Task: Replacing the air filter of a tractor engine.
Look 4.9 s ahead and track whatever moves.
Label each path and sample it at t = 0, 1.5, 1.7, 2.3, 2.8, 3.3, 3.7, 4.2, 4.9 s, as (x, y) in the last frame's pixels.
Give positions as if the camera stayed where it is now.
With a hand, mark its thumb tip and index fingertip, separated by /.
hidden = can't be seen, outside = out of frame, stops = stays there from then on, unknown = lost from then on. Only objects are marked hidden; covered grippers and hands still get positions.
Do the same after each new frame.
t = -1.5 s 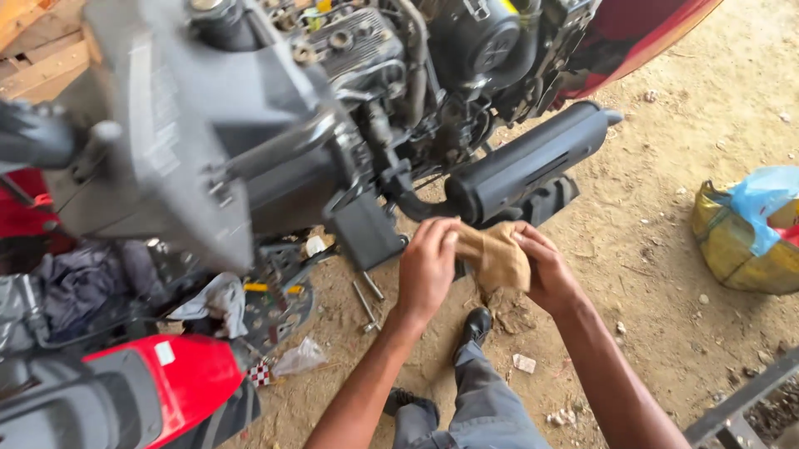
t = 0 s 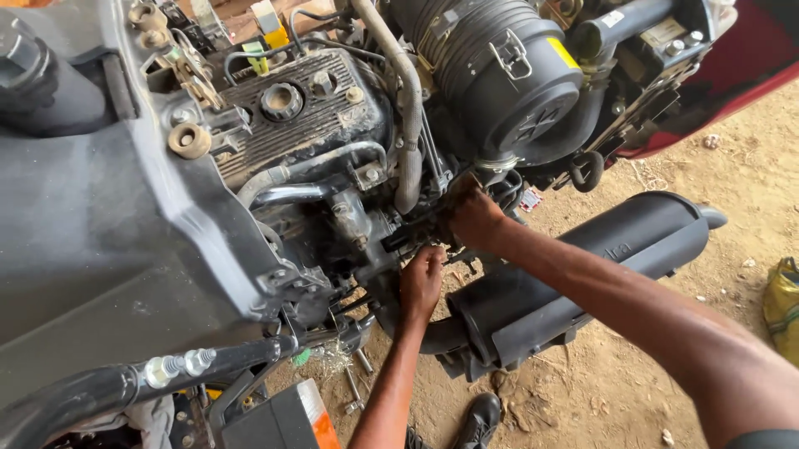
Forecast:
tan cloth rag: (462, 193) (442, 234) (438, 238) (455, 215) (454, 211) (467, 244) (500, 232) (463, 205) (461, 234)
left hand: (439, 253)/(444, 250) (431, 269)/(427, 270) stops
right hand: (461, 233)/(462, 220) (446, 263)/(441, 258) (454, 266)/(453, 265) (460, 249)/(443, 234) (460, 245)/(452, 231) (452, 235)/(453, 234) (517, 194)/(507, 208) (452, 231)/(464, 192) (454, 218)/(452, 207)

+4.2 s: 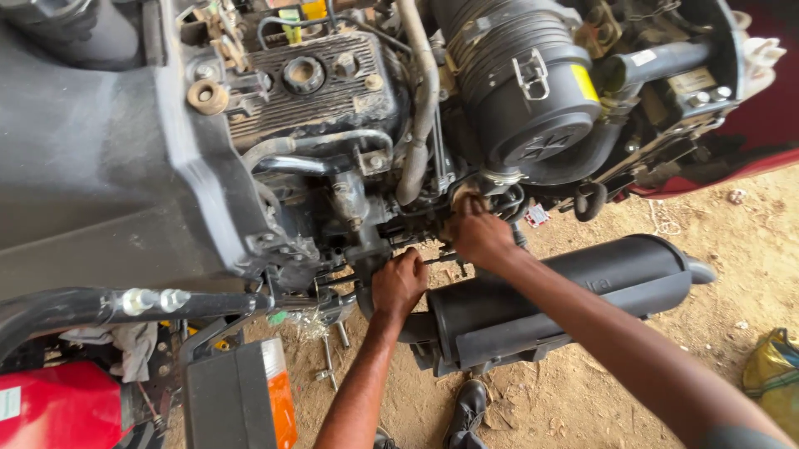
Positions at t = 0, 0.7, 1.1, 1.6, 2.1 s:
tan cloth rag: (463, 206) (459, 233) (456, 235) (452, 228) (458, 232)
right hand: (448, 229)/(467, 193) (455, 216)/(456, 205) (437, 207)/(447, 201) (446, 200)/(441, 207) (451, 205)/(443, 199)

